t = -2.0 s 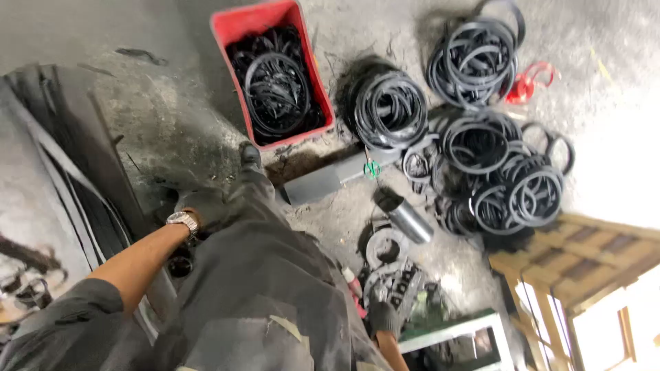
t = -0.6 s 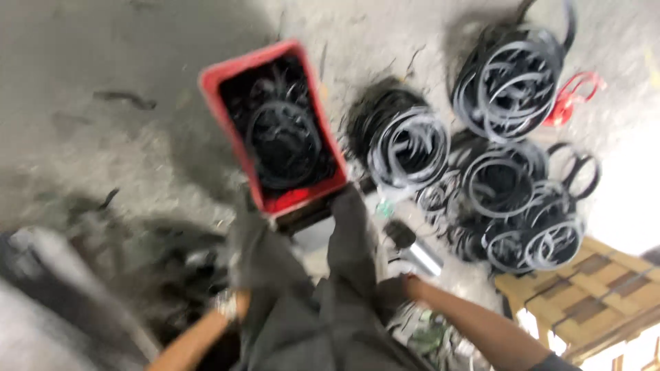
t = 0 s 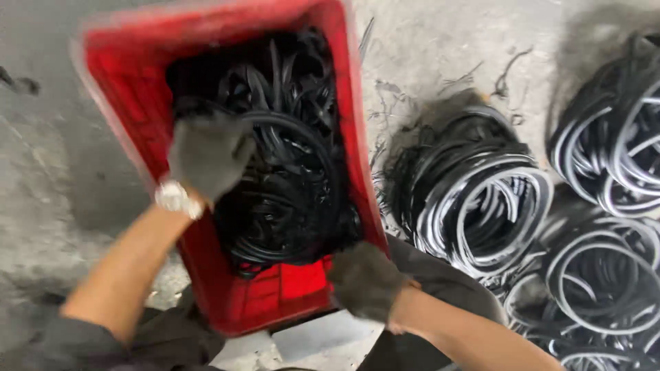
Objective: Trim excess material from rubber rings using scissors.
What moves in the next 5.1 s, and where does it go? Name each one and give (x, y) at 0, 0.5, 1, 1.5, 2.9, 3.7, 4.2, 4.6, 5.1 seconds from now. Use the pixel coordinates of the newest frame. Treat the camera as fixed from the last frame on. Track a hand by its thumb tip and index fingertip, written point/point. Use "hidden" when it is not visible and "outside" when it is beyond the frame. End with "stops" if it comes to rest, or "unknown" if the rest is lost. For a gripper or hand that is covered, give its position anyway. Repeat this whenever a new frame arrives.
black rubber ring: (270, 185) (281, 188) (294, 123) (325, 94) (306, 74) (308, 105) (308, 152) (278, 139) (286, 157)
red plastic bin: (247, 165) (273, 178) (310, 235) stops
left hand: (254, 148)/(242, 140) (261, 144)/(257, 126) (308, 159)/(297, 129) (301, 80)/(305, 81) (299, 127)/(288, 110) (340, 154)/(327, 137) (332, 192)/(337, 166) (247, 198)/(233, 160) (273, 204)/(265, 164)
right hand: (339, 298)/(350, 294) (356, 300)/(366, 283) (363, 221)/(369, 205) (261, 221)/(303, 200) (402, 103)/(394, 106) (392, 148)/(394, 141) (382, 158)/(385, 155) (407, 130)/(402, 130) (348, 183)/(361, 143)

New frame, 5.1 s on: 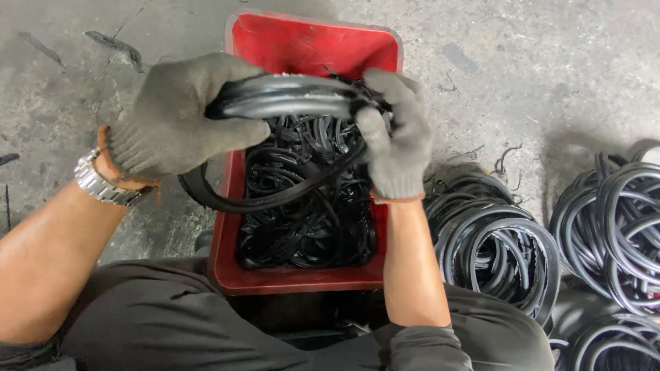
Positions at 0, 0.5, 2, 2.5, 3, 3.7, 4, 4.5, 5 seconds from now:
black rubber ring: (284, 139) (300, 192) (279, 187) (285, 200) (275, 196) (243, 187) (210, 139) (293, 142) (262, 175)
left hand: (260, 136)/(260, 85) (319, 179)/(312, 152) (292, 173)/(282, 144) (305, 182)/(287, 163) (295, 176)/(277, 148) (249, 151)/(229, 139) (209, 111)/(188, 95) (283, 133)/(267, 119) (348, 152)/(341, 139)
right hand: (355, 115)/(374, 84) (322, 148)/(338, 142) (309, 148)/(319, 137) (427, 110)/(411, 120) (297, 147)/(302, 137) (345, 130)/(356, 142) (328, 166)/(338, 156) (505, 216)/(511, 194) (423, 369)/(429, 359)

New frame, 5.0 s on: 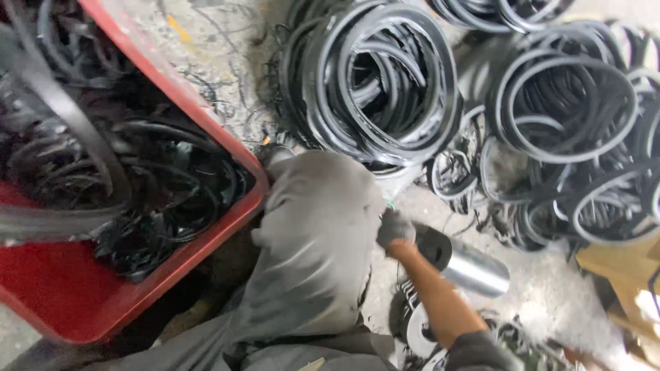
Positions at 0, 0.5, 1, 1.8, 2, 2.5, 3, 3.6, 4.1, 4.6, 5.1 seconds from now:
black rubber ring: (46, 155) (159, 63) outside (25, 10) outside outside outside outside (57, 4) (67, 5) (68, 2)
green-handled scissors: (390, 206) hidden hidden (244, 111) (212, 99) (236, 80) (216, 94) (203, 106) (211, 104) (219, 99) (213, 102)
left hand: (148, 62)/(135, 45) (93, 6)/outside outside outside outside outside outside outside outside outside outside
right hand: (386, 227)/(389, 216) (386, 233)/(390, 222) (446, 177)/(444, 165) (241, 129)/(246, 105) (212, 121)/(215, 92) (229, 101)/(235, 72) (222, 114)/(222, 84) (203, 133)/(210, 91) (206, 128)/(215, 94) (216, 120)/(226, 98) (211, 122)/(217, 94)

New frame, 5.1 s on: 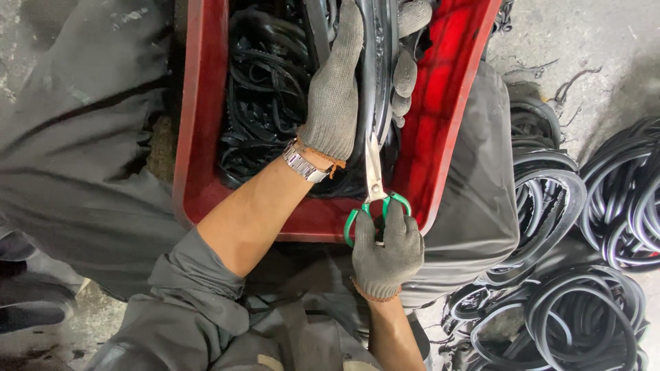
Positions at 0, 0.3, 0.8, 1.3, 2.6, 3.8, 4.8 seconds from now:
black rubber ring: (375, 72) (377, 73) (377, 74) (384, 73) (372, 78) (374, 86) (381, 85)
green-handled scissors: (375, 193) (377, 188) (380, 178) (389, 162) (375, 174) (401, 202) (379, 191)
left hand: (348, 7)/(423, 15) (348, 11)/(422, 21) (349, 21)/(418, 28) (362, 27)/(426, 40) (344, 21)/(394, 35) (353, 25)/(407, 31) (360, 33)/(402, 49)
right hand: (361, 211)/(389, 198) (364, 204)/(392, 196) (364, 196)/(395, 188) (372, 182)/(405, 172) (358, 194)/(391, 184) (399, 222)/(409, 201) (365, 208)/(395, 199)

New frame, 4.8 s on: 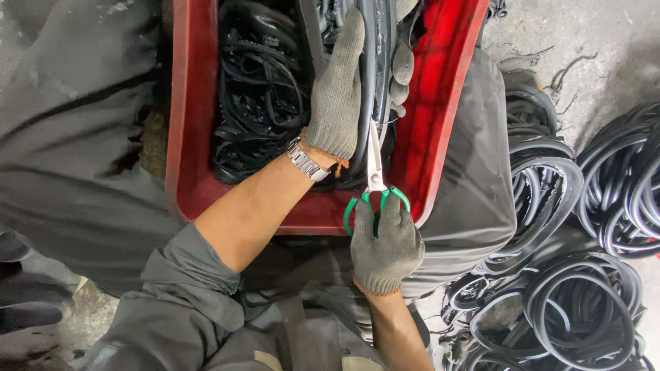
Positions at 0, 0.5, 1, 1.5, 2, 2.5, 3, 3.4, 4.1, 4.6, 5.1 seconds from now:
black rubber ring: (375, 72) (379, 71) (388, 72) (378, 70) (377, 71) (380, 68) (382, 70) (380, 76) (390, 76) (379, 78) (433, 53)
green-handled scissors: (375, 182) (381, 168) (396, 154) (378, 194) (379, 182) (385, 163) (397, 131) (439, 78) (431, 204) (404, 150) (411, 181)
left hand: (353, 18)/(397, 35) (359, 23)/(413, 13) (368, 30)/(426, 40) (349, 15)/(403, 34) (356, 22)/(404, 40) (362, 29)/(409, 31) (371, 35)/(410, 12) (365, 36)/(400, 37) (376, 50)/(416, 59) (361, 25)/(411, 22) (417, 12)/(470, 18)
right hand: (362, 200)/(391, 190) (365, 188)/(397, 178) (388, 178)/(408, 159) (366, 215)/(389, 203) (366, 202)/(396, 190) (370, 185)/(400, 176) (383, 152)/(414, 140) (428, 110)/(438, 99) (443, 218)/(403, 222) (365, 181)/(388, 161) (367, 198)/(388, 166)

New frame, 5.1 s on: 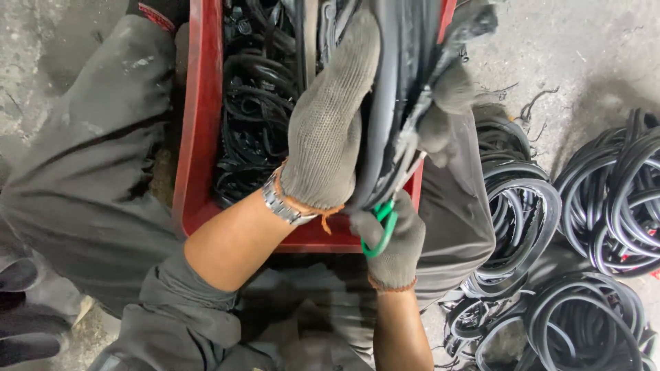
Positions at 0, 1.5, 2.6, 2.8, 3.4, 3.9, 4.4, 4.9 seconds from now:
black rubber ring: (392, 88) (349, 98) (357, 96) (359, 95) (364, 95) (373, 102) (369, 101) (342, 104)
green-handled scissors: (393, 196) (358, 197) (369, 172) (373, 166) (381, 141) (424, 124) (392, 179) (376, 200)
left hand: (361, 60)/(407, 61) (328, 45)/(364, 48) (343, 65)/(386, 78) (347, 71)/(389, 83) (354, 78)/(383, 83) (359, 90)/(391, 88) (344, 81)/(390, 92) (313, 62)/(371, 97)
right hand: (355, 213)/(372, 184) (348, 214)/(373, 204) (356, 195)/(384, 181) (361, 188)/(388, 175) (368, 163)/(394, 152) (416, 149)/(414, 140) (395, 198)/(390, 193) (371, 219)/(386, 206)

